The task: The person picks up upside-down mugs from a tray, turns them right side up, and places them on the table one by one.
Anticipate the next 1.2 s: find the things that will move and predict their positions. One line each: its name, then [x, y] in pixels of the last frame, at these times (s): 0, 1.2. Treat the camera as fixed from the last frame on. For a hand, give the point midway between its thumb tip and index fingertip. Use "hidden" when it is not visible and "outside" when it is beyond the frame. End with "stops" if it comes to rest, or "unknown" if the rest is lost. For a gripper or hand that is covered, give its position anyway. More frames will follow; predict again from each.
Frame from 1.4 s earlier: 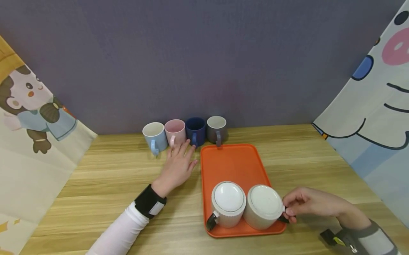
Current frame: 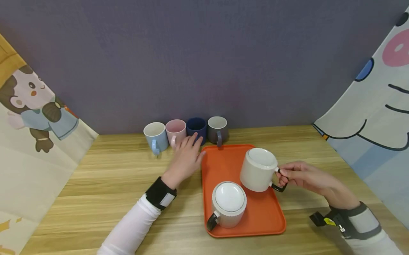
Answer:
cream ribbed mug with black handle: [258, 169] [249, 136]
left hand: [205, 145] [218, 146]
right hand: [285, 178] [269, 145]

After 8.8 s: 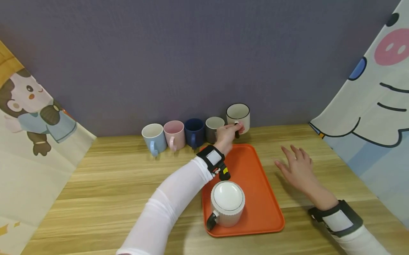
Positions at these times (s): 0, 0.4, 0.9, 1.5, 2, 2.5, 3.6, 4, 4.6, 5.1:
cream ribbed mug with black handle: [238, 118] [238, 119] [236, 122] [236, 125] stops
left hand: [245, 123] [246, 125] [245, 127] [244, 129] [244, 131] [244, 133] [227, 126] [223, 134] [218, 150] [216, 165]
right hand: [282, 155] [288, 159] [293, 161] [300, 164] [306, 163] [304, 164] [286, 155] [275, 154] [263, 151] [253, 150]

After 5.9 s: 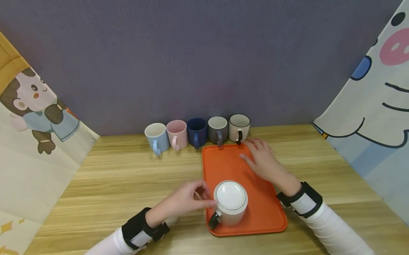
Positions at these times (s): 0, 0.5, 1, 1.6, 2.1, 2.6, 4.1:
white ribbed mug with black handle: [230, 203] [230, 203] [230, 203] [231, 202] [229, 194] [225, 178] [216, 133]
left hand: [214, 203] [216, 227] [220, 226] [222, 224] [219, 210] [218, 190] [212, 145]
right hand: [244, 150] [238, 151] [236, 152] [238, 151] [241, 149] [247, 143] [237, 156]

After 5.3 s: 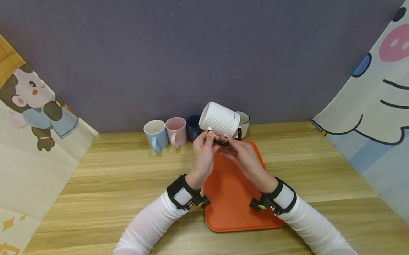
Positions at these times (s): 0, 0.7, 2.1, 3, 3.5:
white ribbed mug with black handle: [219, 120] [221, 120] [219, 119] [228, 115] [241, 111]
right hand: [226, 138] [227, 138] [235, 135] [244, 130] [254, 126]

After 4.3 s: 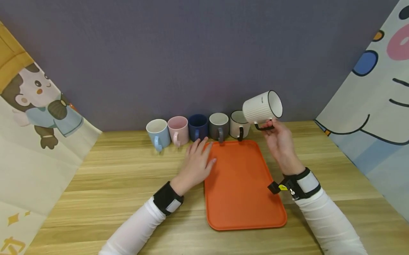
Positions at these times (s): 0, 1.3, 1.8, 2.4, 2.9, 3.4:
white ribbed mug with black handle: [262, 108] [272, 116] [270, 121] [266, 123] [263, 124] [262, 124]
left hand: [216, 151] [196, 157] [188, 156] [177, 156] [171, 157] [170, 157]
right hand: [275, 120] [282, 124] [279, 127] [276, 128] [271, 128] [269, 127]

